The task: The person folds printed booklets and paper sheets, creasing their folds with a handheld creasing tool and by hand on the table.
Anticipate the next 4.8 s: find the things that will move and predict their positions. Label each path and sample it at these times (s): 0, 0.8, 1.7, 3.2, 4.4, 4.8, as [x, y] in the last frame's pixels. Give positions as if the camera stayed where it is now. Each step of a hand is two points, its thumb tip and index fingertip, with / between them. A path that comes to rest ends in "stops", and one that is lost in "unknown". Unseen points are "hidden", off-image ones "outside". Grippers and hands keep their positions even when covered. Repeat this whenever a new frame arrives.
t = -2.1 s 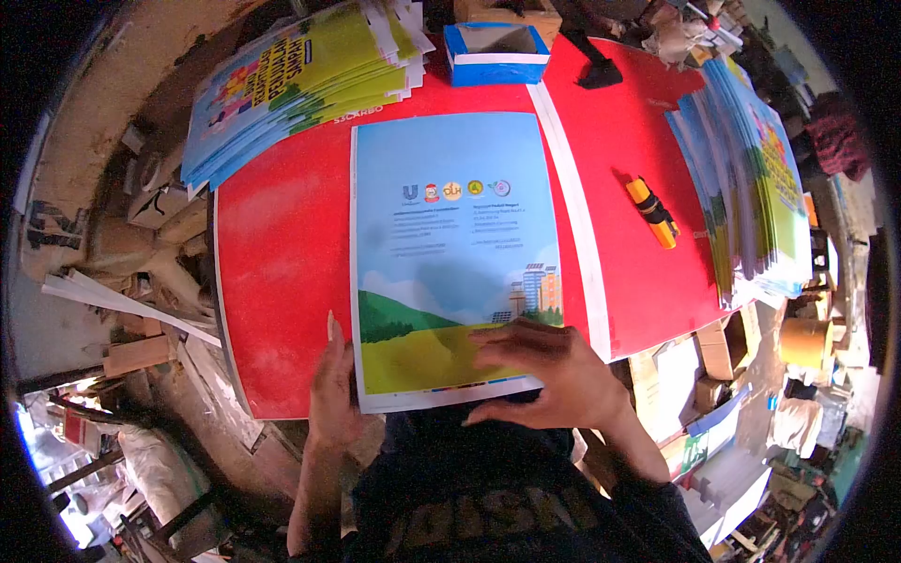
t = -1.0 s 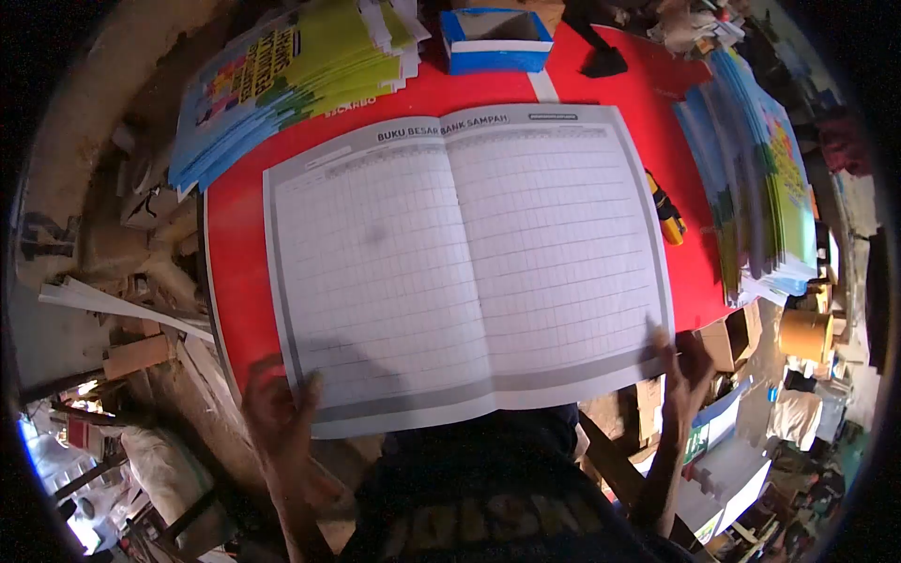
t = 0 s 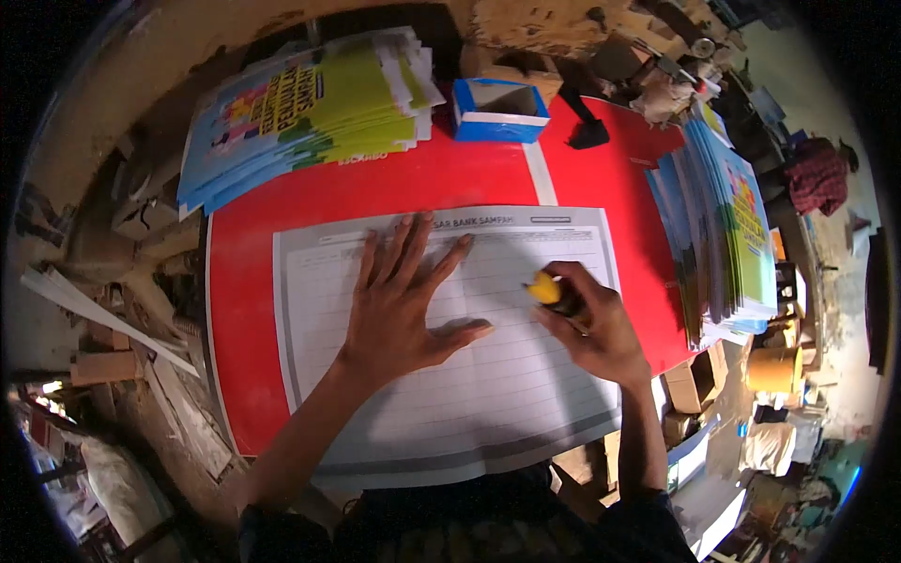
blue and green printed booklet: [458, 335] [441, 326] stops
yellow and black creasing tool: [558, 296] [462, 292] [477, 292] [476, 298] [488, 368] [492, 362]
left hand: [482, 331]/[466, 244] [481, 328]/[455, 244] [479, 330]/[438, 240] [483, 351]/[443, 234] [489, 394]/[440, 305] [485, 396]/[440, 303]
right hand: [537, 312]/[546, 272] [495, 302]/[475, 274] [494, 306]/[479, 272] [495, 317]/[481, 291] [501, 385]/[493, 354] [497, 382]/[490, 349]

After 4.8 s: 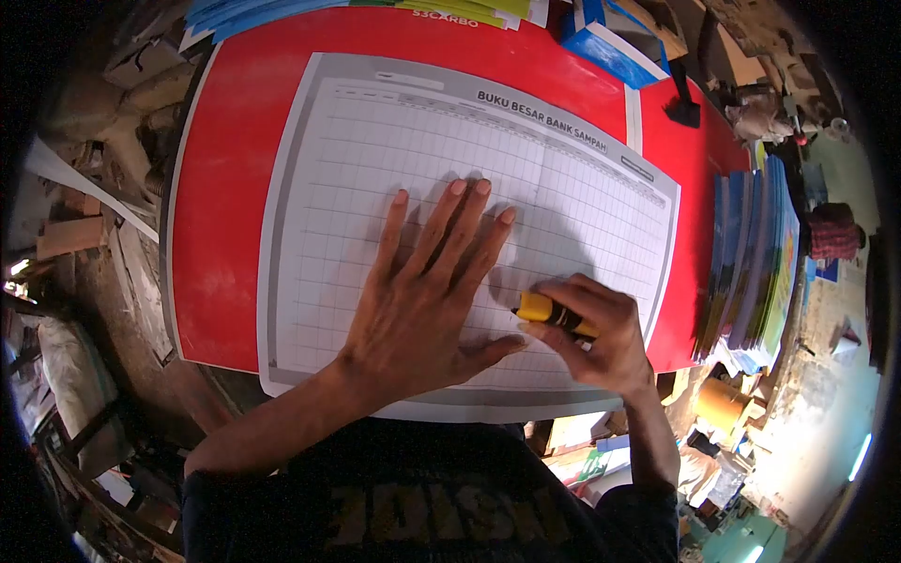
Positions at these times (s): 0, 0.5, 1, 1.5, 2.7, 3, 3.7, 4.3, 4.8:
blue and green printed booklet: [479, 242] [479, 242] [479, 242] [479, 242] [561, 271] [857, 269] [485, 243] [498, 232] [498, 232]
yellow and black creasing tool: [553, 314] [544, 329] [537, 336] [545, 337] [691, 280] [691, 284] [688, 292] stops
left hand: [515, 347]/[501, 216] [513, 348]/[498, 219] [517, 357]/[503, 218] [511, 369]/[497, 218] [471, 455]/[548, 434] unknown
right hand: [532, 334]/[538, 291] [535, 347]/[536, 309] [532, 347]/[538, 312] [523, 353]/[530, 312] [678, 282]/[700, 266] [684, 281]/[702, 269] unknown

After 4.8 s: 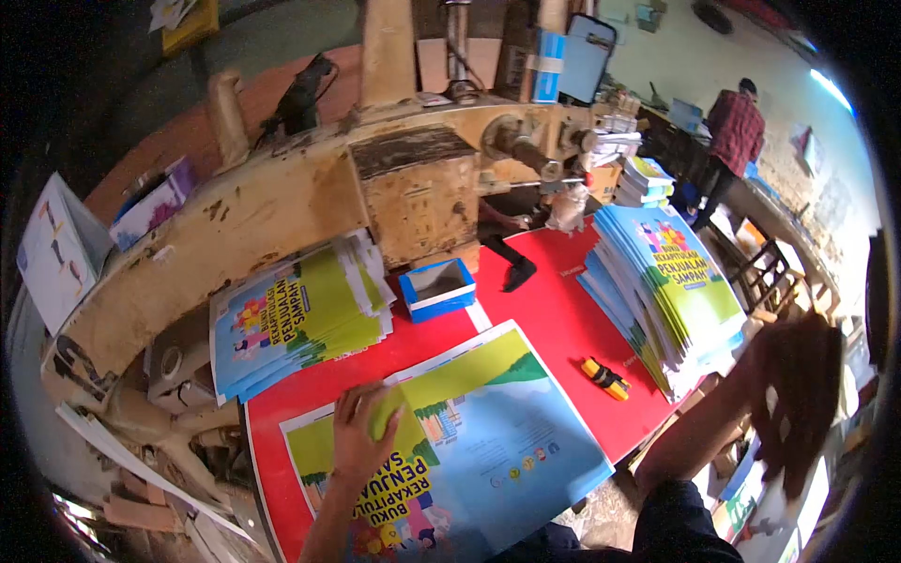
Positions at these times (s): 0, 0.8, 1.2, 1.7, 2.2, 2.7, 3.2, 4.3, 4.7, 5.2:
blue and green printed booklet: [443, 453] [443, 453] [443, 453] [443, 453] [443, 453] [443, 453] [443, 453] [448, 457] [442, 477] [432, 477]
yellow and black creasing tool: [605, 377] [605, 377] [605, 377] [605, 377] [605, 377] [605, 377] [605, 377] [598, 370] [518, 414] [461, 445]
left hand: [398, 414]/[387, 388] [699, 517]/[682, 513] [702, 548]/[715, 540] [624, 551]/[631, 542] outside/[626, 551] [612, 558]/[615, 542] [522, 517]/[518, 500] [441, 452]/[408, 391] [452, 474]/[417, 400] [450, 479]/[415, 399]
right hand: [711, 262]/[707, 254] [390, 443]/[387, 433] [392, 445]/[388, 435] [388, 447]/[403, 444] [504, 197]/[508, 213] [595, 166]/[606, 163] [589, 104]/[596, 83] [581, 385]/[591, 362] [509, 432]/[503, 413] [466, 458]/[455, 434]

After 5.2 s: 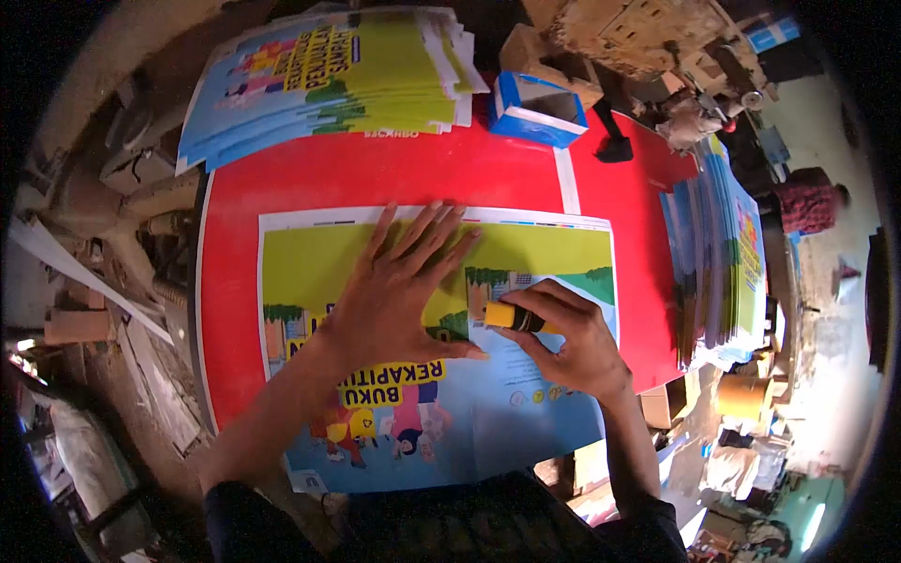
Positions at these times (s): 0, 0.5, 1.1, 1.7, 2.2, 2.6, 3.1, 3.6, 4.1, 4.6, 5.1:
yellow and black creasing tool: [512, 317] [493, 317] [556, 278] [501, 325] [481, 327] [544, 288] [495, 319] [475, 319] [460, 317] [481, 317] [472, 308]
right hand: [509, 336]/[511, 298] [497, 334]/[480, 298] [537, 291]/[541, 262] [506, 343]/[502, 306] [497, 337]/[474, 312] [512, 299]/[533, 275] [467, 322]/[491, 298] [459, 342]/[470, 291] [442, 349]/[466, 271] [464, 333]/[477, 286] [454, 336]/[462, 260]

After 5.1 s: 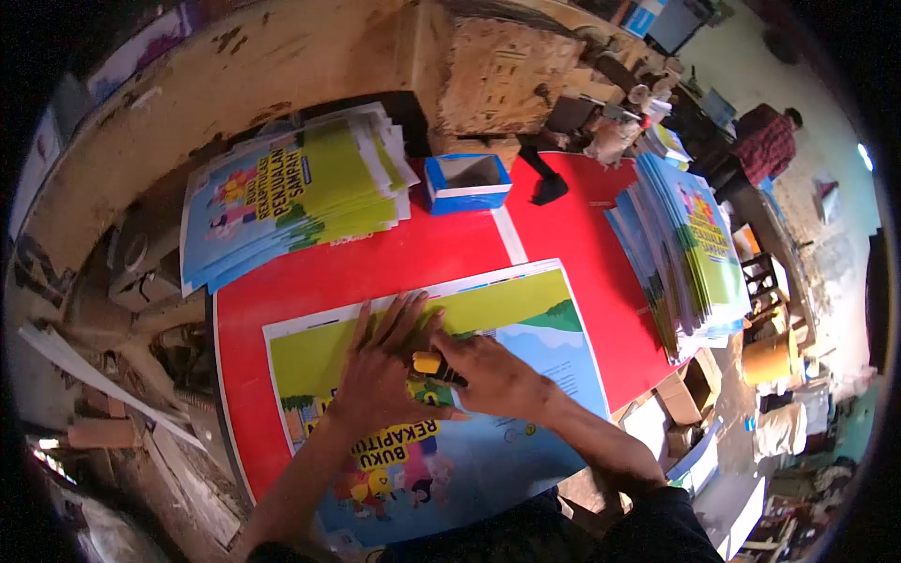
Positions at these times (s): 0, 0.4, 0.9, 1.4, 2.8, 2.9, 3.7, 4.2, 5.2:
yellow and black creasing tool: [438, 367] [448, 355] [465, 345] [600, 297] [594, 312] [594, 312] [594, 312] [594, 312] [487, 423]
left hand: [459, 419]/[436, 313] [458, 416]/[430, 310] [459, 416]/[433, 312] [443, 394]/[452, 367] [415, 365]/[410, 300] [408, 362]/[407, 298] [410, 362]/[416, 311] [466, 413]/[465, 339] [476, 450]/[468, 369]
right hand: [437, 393]/[429, 330] [439, 379]/[435, 350] [441, 364]/[445, 332] [588, 290]/[597, 287] [451, 381]/[448, 372] [449, 381]/[448, 371] [492, 182]/[492, 188] [530, 211]/[551, 212] [502, 433]/[484, 408]

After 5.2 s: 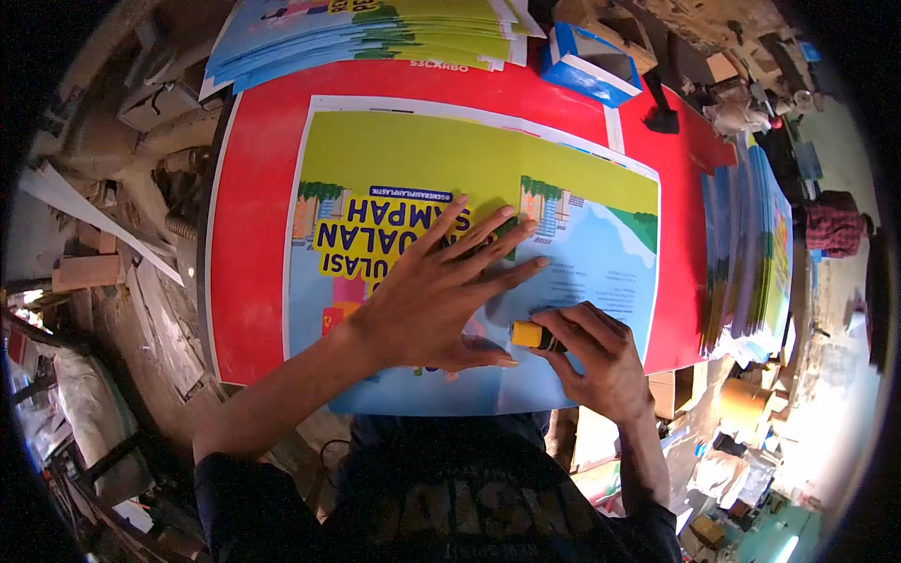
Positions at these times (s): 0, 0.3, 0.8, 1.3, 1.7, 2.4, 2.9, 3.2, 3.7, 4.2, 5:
blue and green printed booklet: [481, 260] [481, 260] [481, 260] [481, 260] [481, 260] [481, 260] [481, 260] [481, 260] [481, 260] [481, 260] [418, 283]
yellow and black creasing tool: [538, 336] [533, 339] [526, 335] [599, 309] [688, 281] stops
left hand: [514, 365]/[541, 261] [514, 361]/[542, 261] [513, 361]/[542, 261] [516, 366]/[542, 259] [511, 384]/[543, 261] [510, 379]/[539, 254] [506, 383]/[533, 255] [508, 383]/[536, 254] [505, 382]/[540, 253] [484, 487]/[502, 458] [255, 405]/[196, 380]
right hand: [543, 353]/[540, 316] [538, 353]/[538, 322] [532, 353]/[531, 318] [592, 320]/[602, 294] [626, 302]/[639, 283] [519, 331]/[518, 323] [510, 336]/[512, 330] [507, 347]/[506, 337] [563, 301]/[565, 292] [628, 47]/[624, 48] [559, 162]/[525, 106]

